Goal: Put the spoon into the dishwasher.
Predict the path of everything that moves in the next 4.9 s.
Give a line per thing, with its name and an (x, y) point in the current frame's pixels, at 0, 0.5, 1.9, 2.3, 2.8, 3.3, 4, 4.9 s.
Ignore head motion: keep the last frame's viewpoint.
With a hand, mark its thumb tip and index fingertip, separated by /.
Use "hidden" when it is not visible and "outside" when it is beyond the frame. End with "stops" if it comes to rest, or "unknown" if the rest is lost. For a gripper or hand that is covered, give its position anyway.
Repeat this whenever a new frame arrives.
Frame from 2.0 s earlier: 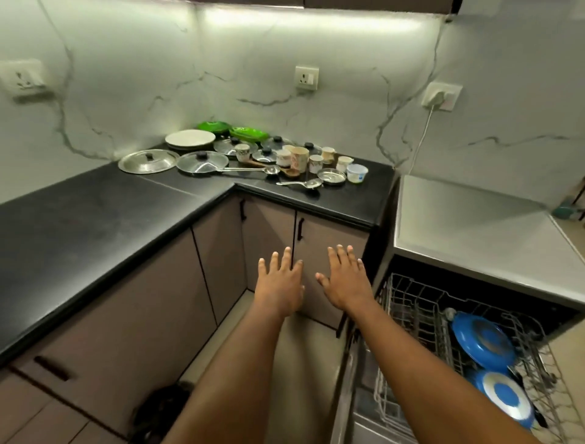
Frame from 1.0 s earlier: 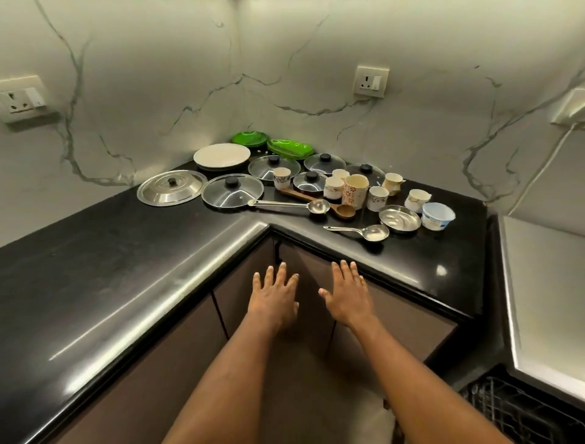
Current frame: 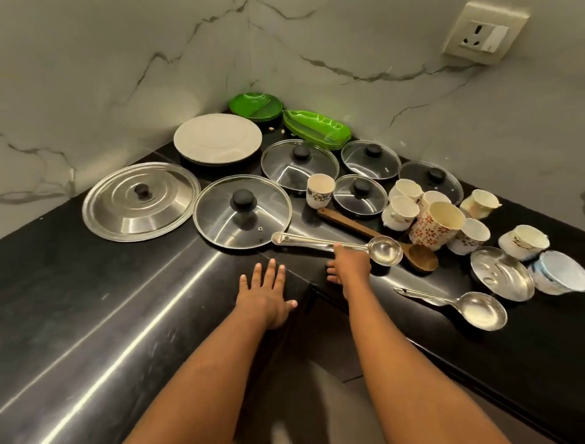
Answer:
long steel ladle: (340, 245) (343, 247) outside outside outside hidden hidden outside
left hand: (294, 298)/(280, 263) (294, 300)/(281, 262) outside outside outside unknown
right hand: (335, 243)/(331, 256) (330, 240)/(330, 248) outside outside outside unknown

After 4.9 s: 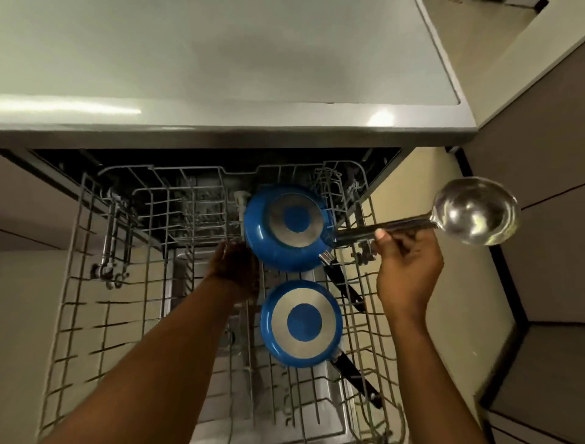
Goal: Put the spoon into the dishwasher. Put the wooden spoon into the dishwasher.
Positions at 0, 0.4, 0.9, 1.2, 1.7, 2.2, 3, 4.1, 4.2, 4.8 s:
long steel ladle: (425, 222) (403, 197) (355, 193) (339, 192) (347, 197) stops
left hand: (257, 277)/(257, 244) (265, 283)/(262, 240) (267, 285)/(261, 240) (267, 286)/(260, 241) (267, 286)/(257, 242) (268, 298)/(257, 253) outside/(51, 384) unknown
right hand: (379, 231)/(391, 225) (371, 197)/(369, 198) (347, 199)/(345, 209) (352, 202)/(346, 200) (339, 224)/(338, 222) (303, 264)/(316, 235) (134, 442)/(174, 351) unknown

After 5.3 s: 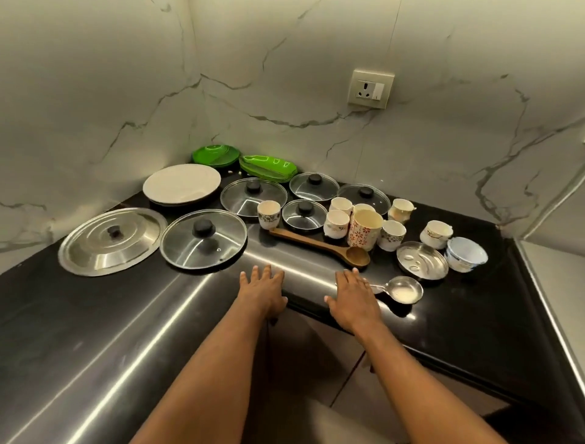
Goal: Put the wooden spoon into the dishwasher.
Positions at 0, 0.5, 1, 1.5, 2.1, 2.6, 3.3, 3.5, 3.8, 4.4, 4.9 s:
wooden spoon: (322, 245) (315, 242) (317, 242) (321, 263) (333, 283) (370, 313) outside outside outside hidden hidden
left hand: (285, 295)/(280, 265) (272, 276)/(275, 251) (264, 269)/(278, 252) (262, 273)/(275, 253) (283, 281)/(290, 259) (328, 324)/(326, 288) outside outside outside unknown
right hand: (325, 293)/(336, 268) (303, 247)/(310, 244) (305, 238)/(310, 238) (306, 250)/(317, 259) (325, 282)/(340, 276) (360, 326)/(365, 321) outside outside outside unknown

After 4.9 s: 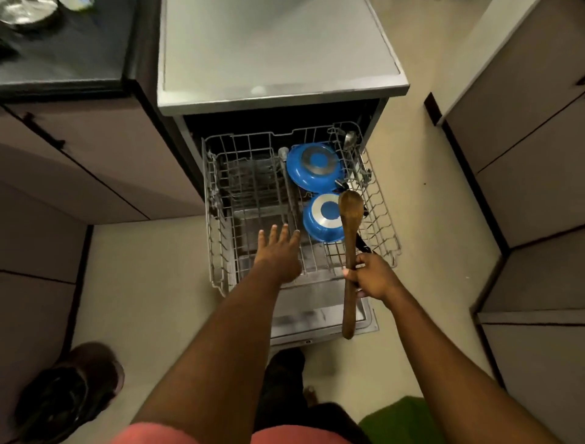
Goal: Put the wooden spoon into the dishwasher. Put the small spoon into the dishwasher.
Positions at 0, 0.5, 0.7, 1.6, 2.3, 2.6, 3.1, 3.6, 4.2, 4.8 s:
wooden spoon: (350, 261) (377, 195) (400, 167) (371, 171) (355, 169) stops
left hand: (296, 258)/(297, 225) (303, 215)/(301, 195) (306, 213)/(299, 196) (309, 215)/(299, 196) (308, 218)/(298, 198) (307, 220)/(299, 197) (309, 207)/(300, 188) (300, 233)/(293, 202) (149, 264)/(126, 217) outside
right hand: (344, 271)/(346, 269) (361, 209)/(367, 205) (374, 177)/(381, 172) (353, 169)/(357, 173) (349, 174)/(357, 169) (349, 180)/(356, 173) (341, 205)/(352, 188) (322, 217)/(334, 194) (176, 233)/(184, 190) outside

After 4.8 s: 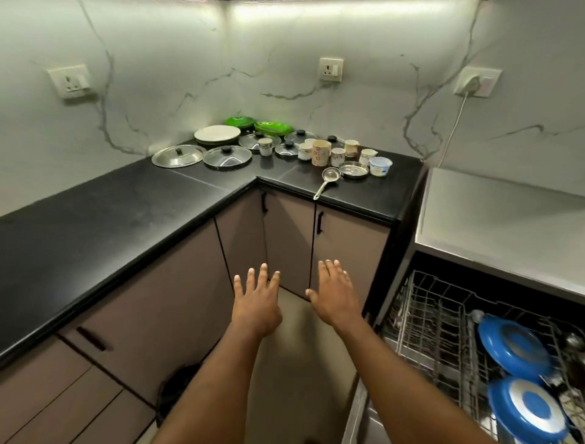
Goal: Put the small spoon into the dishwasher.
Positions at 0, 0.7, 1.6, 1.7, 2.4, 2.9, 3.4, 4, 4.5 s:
small steel ladle: (325, 181) (325, 181) (324, 180) (325, 182) (328, 188) (345, 209) (351, 247) (364, 350) outside
left hand: (270, 299)/(274, 265) (284, 224)/(286, 204) (302, 186)/(301, 179) (302, 185)/(302, 180) (296, 190)/(302, 179) (306, 210)/(314, 193) (309, 254)/(319, 232) (310, 347)/(331, 317) outside/(449, 429)
right hand: (307, 285)/(323, 255) (304, 217)/(317, 203) (321, 178)/(325, 184) (320, 179)/(328, 184) (325, 190)/(324, 191) (341, 214)/(342, 214) (347, 253)/(352, 254) (359, 359)/(362, 360) outside

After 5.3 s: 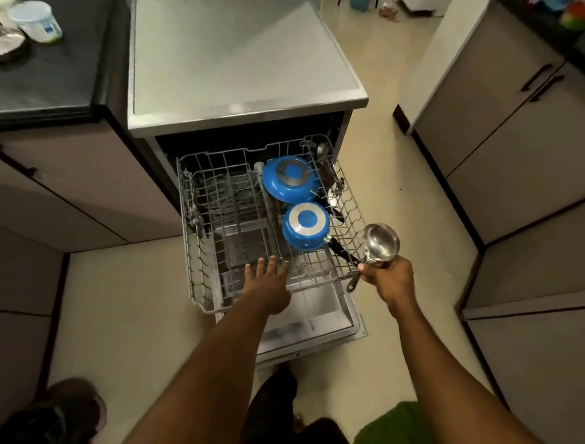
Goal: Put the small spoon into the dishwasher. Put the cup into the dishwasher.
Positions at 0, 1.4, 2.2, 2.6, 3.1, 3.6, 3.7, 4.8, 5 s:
small steel ladle: (371, 256) (352, 219) (349, 229) (344, 222) (344, 222) (344, 222) (344, 222) (344, 222) hidden
left hand: (289, 288)/(286, 256) (304, 275)/(292, 251) (305, 275)/(292, 251) (303, 275)/(292, 251) (294, 271)/(291, 249) (275, 277)/(266, 244) (267, 276)/(254, 242) outside outside
right hand: (359, 270)/(366, 262) (346, 231)/(350, 229) (350, 237)/(354, 238) (348, 247)/(363, 237) (314, 261)/(320, 250) (297, 258)/(300, 235) (291, 253)/(292, 229) outside outside

